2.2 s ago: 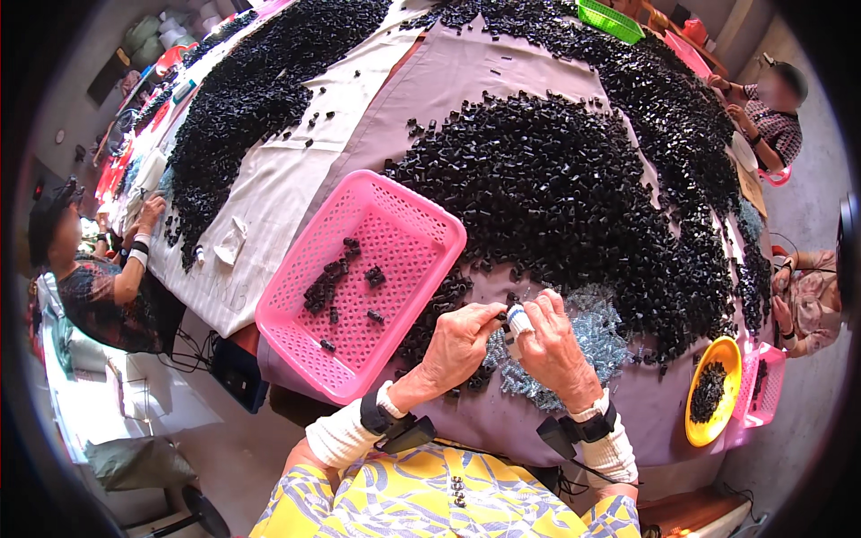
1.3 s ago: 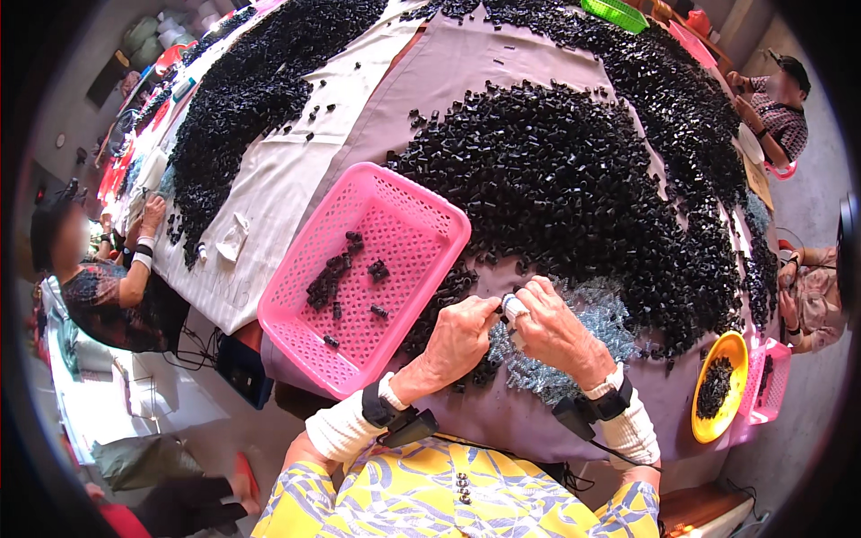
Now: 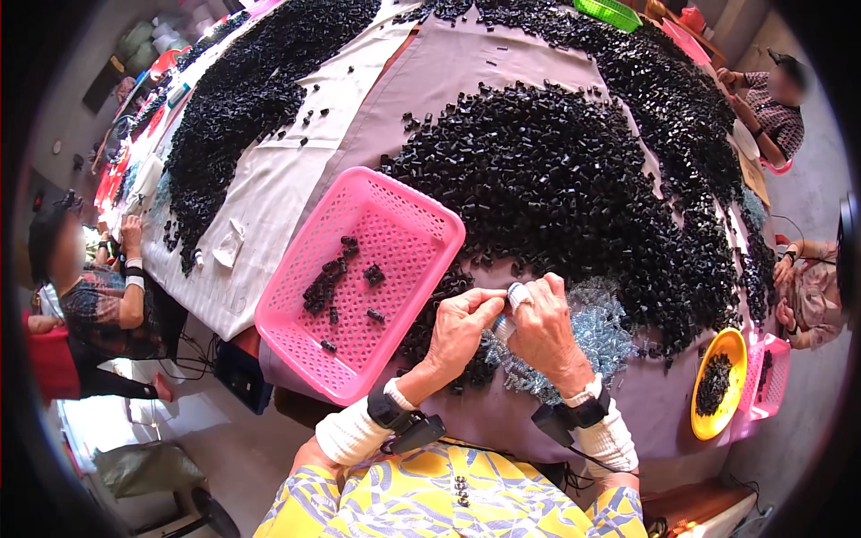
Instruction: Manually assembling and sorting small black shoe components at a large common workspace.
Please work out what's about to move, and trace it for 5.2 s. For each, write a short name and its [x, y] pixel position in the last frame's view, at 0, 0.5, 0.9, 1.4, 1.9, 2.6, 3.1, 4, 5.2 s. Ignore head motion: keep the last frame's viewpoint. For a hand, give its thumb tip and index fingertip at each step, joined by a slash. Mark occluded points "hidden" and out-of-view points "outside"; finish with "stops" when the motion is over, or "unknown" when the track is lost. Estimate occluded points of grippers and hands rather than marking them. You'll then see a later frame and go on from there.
small black plastic clip assembly: [507, 303] [496, 317] [504, 347] hidden hidden hidden hidden hidden hidden
small black plastic piece: hidden hidden hidden hidden [512, 322] [482, 318] [484, 318] [500, 320] [514, 349]
left hand: [498, 301]/[507, 295] [492, 299]/[507, 307] [499, 339]/[509, 348] [427, 317]/[451, 316] [503, 329]/[507, 318] [470, 317]/[481, 310] [474, 316]/[484, 311] [490, 318]/[501, 313] [501, 357]/[509, 345]
right hand: [509, 314]/[514, 297] [499, 322]/[514, 308] [498, 358]/[509, 335] [521, 292]/[521, 286] [515, 332]/[518, 316] [546, 315]/[541, 308] [546, 307]/[539, 298] [541, 293]/[541, 290] [513, 344]/[510, 336]

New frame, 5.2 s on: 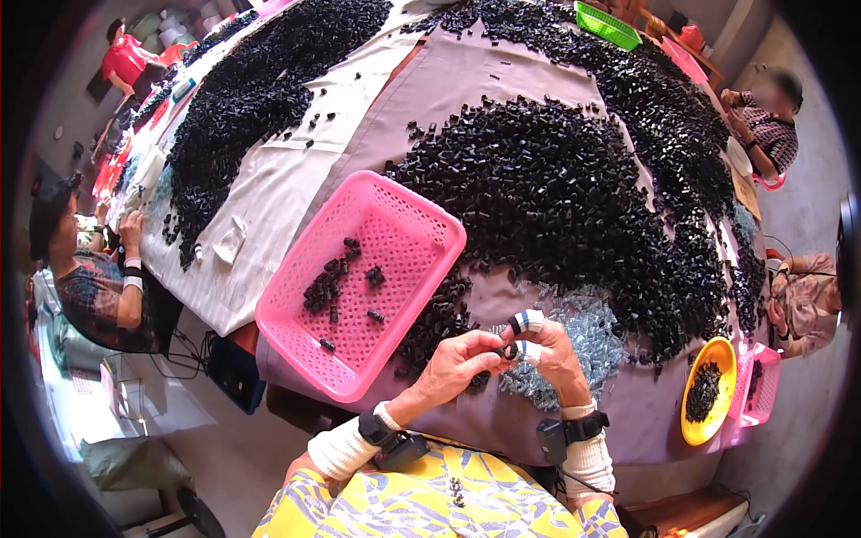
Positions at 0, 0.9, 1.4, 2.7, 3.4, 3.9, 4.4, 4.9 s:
small black plastic piece: [509, 351] [456, 326] [463, 316] [495, 318] [491, 318] [490, 314] [499, 315] [511, 319]
small silver metal spring: [513, 348] [457, 324] [465, 313] [496, 317] [493, 317] [492, 313] [500, 314] hidden
left hand: [496, 359]/[504, 347] [452, 331]/[455, 319] [460, 322]/[462, 311] [497, 323]/[495, 312] [497, 325]/[496, 313] [496, 321]/[495, 307] [503, 321]/[502, 309] [506, 330]/[512, 311]
right hand: [508, 346]/[506, 338] [496, 306]/[488, 296] [500, 302]/[493, 295] [516, 336]/[512, 322] [515, 338]/[509, 311] [517, 338]/[510, 312] [523, 342]/[522, 320] [521, 338]/[527, 314]

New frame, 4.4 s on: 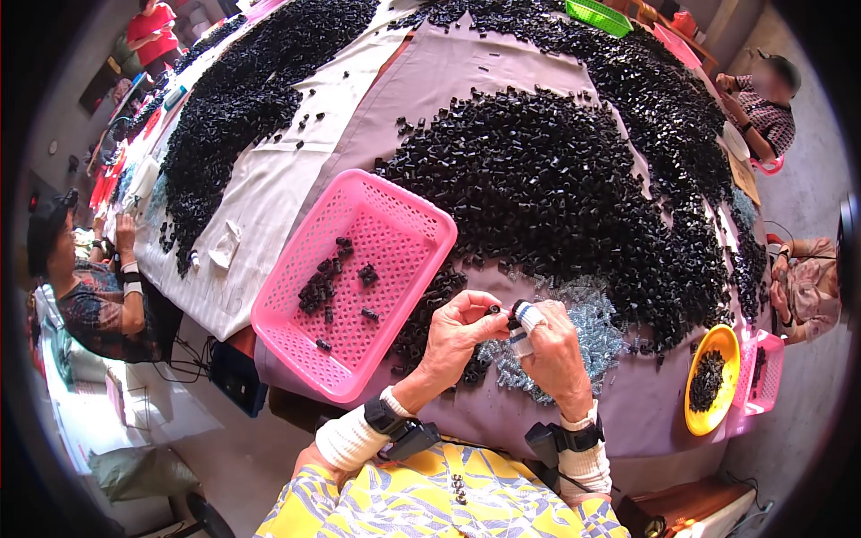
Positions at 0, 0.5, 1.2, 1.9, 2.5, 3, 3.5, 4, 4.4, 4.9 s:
small black plastic piece: [494, 309] [506, 313] [504, 318] [506, 324] [504, 325] [502, 352] hidden hidden hidden hidden
small black plastic piece: [513, 323] [512, 319] [511, 325] [511, 329] [508, 328] [506, 353] hidden hidden hidden hidden
small black plastic piece: hidden hidden hidden hidden hidden hidden hidden [496, 314] [489, 331] [486, 310]
left hand: [499, 315]/[497, 304] [503, 324]/[508, 305] [497, 328]/[510, 307] [497, 331]/[509, 309] [501, 315]/[512, 310] [503, 343]/[510, 353] [380, 300]/[411, 296] [475, 315]/[482, 315] [481, 336]/[488, 328] [481, 316]/[484, 303]
right hand: [520, 337]/[518, 313] [518, 332]/[522, 308] [520, 337]/[520, 311] [517, 343]/[516, 318] [511, 329]/[520, 317] [499, 352]/[515, 337] [516, 282]/[515, 271] [504, 323]/[506, 313] [534, 287]/[531, 282] [518, 320]/[521, 308]

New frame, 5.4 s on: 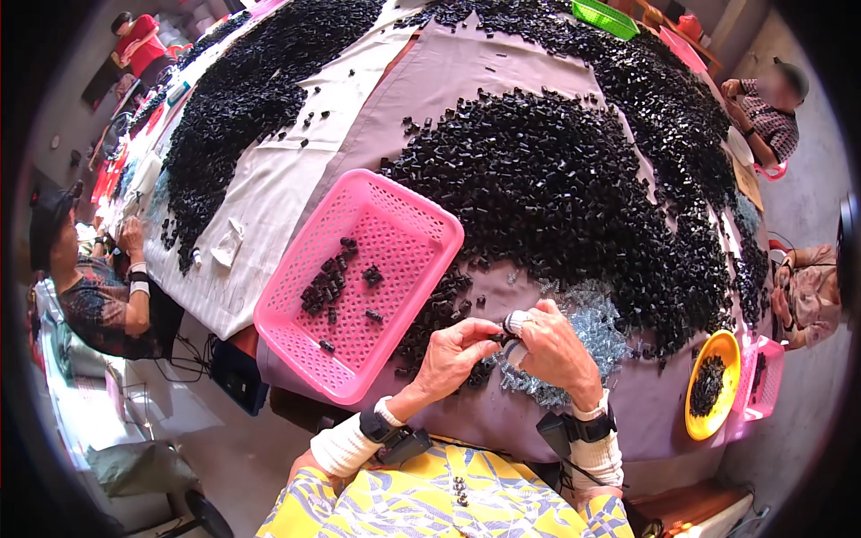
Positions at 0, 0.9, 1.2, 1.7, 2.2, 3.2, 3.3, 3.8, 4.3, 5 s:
small black plastic piece: [496, 338] [492, 337] [488, 340] [475, 327] [467, 316] [489, 318] [491, 320] [495, 321] [501, 318] [506, 323]
small black plastic piece: hidden hidden hidden hidden hidden [504, 336] [503, 332] [508, 328] [520, 322] [512, 331]
small silver metal spring: [504, 336] [497, 332] [491, 338] [476, 325] [468, 315] [490, 317] [492, 318] [496, 320] [503, 316] hidden
left hand: [492, 345]/[497, 330] [488, 347]/[493, 332] [481, 349]/[486, 336] [475, 335]/[476, 323] [471, 322]/[468, 310] [489, 327]/[489, 312] [490, 329]/[491, 314] [496, 328]/[494, 315] [503, 329]/[505, 311] [499, 334]/[508, 311]
right hand: [516, 342]/[518, 336] [505, 339]/[509, 329] [500, 339]/[500, 331] [496, 303]/[495, 297] [498, 312]/[498, 302] [503, 343]/[504, 319] [508, 345]/[506, 320] [515, 342]/[510, 319] [524, 333]/[524, 311] [522, 344]/[521, 316]

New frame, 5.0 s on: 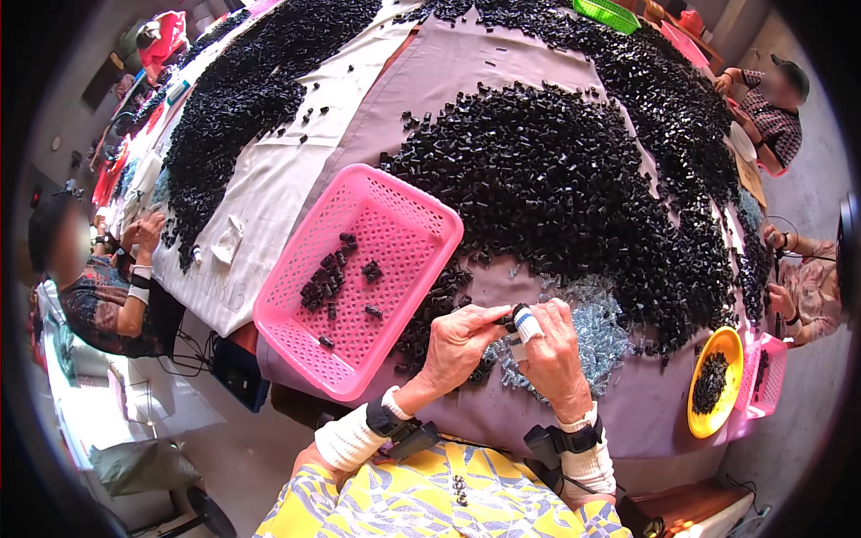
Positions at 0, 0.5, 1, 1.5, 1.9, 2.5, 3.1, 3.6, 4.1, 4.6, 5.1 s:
small black plastic piece: [506, 319] [503, 320] [506, 314] [501, 318] [502, 313] [497, 315] [495, 346] hidden hidden hidden hidden
small black plastic piece: [511, 327] [509, 328] [511, 322] [507, 326] [506, 318] [504, 311] [501, 342] hidden hidden hidden hidden
small black plastic piece: hidden hidden hidden hidden hidden hidden hidden hidden [475, 307] [484, 328] [500, 328]
left hand: [499, 330]/[507, 306] [499, 328]/[507, 308] [498, 322]/[507, 301] [494, 326]/[505, 305] [497, 321]/[505, 304] [489, 301]/[503, 307] [495, 325]/[503, 339] [385, 298]/[419, 297] [456, 319]/[463, 312] [472, 323]/[483, 319] [498, 319]/[503, 316]
right hand: [521, 340]/[520, 312] [521, 337]/[520, 319] [522, 334]/[518, 312] [519, 338]/[518, 322] [516, 332]/[515, 314] [507, 321]/[516, 310] [501, 345]/[513, 333] [525, 274]/[517, 262] [487, 307]/[481, 291] [526, 275]/[523, 271] [515, 322]/[515, 316]

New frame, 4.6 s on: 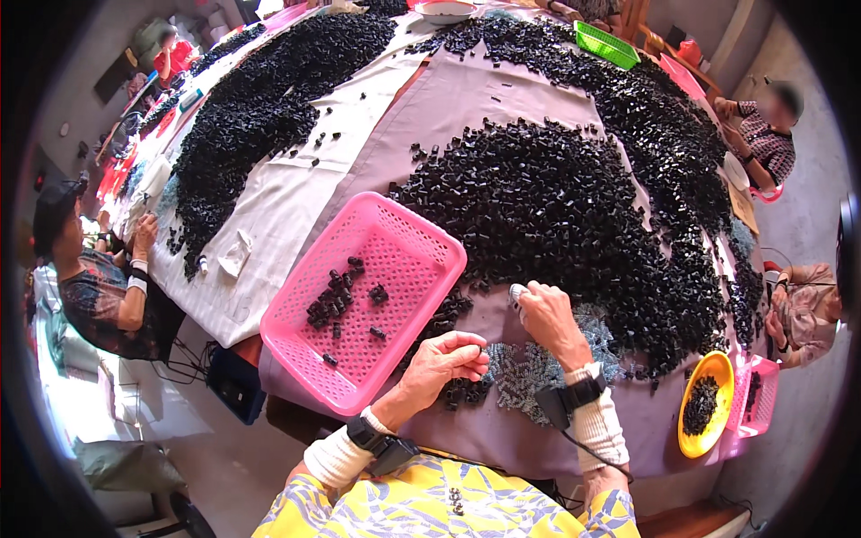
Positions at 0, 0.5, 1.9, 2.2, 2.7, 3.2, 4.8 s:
small black plastic piece: [482, 351] [497, 352] [510, 340] [510, 335] [514, 329] [513, 329] [501, 345]
left hand: [470, 346]/[481, 343] [495, 343]/[500, 341] [504, 326]/[508, 323] [505, 323]/[509, 325] [507, 319]/[513, 319] [509, 327]/[510, 321] [487, 349]/[515, 313]
right hand: [522, 303]/[520, 299] [512, 346]/[511, 340] [523, 328]/[522, 329] [523, 328]/[520, 325] [525, 324]/[523, 316] [523, 325]/[520, 333] [512, 348]/[508, 335]

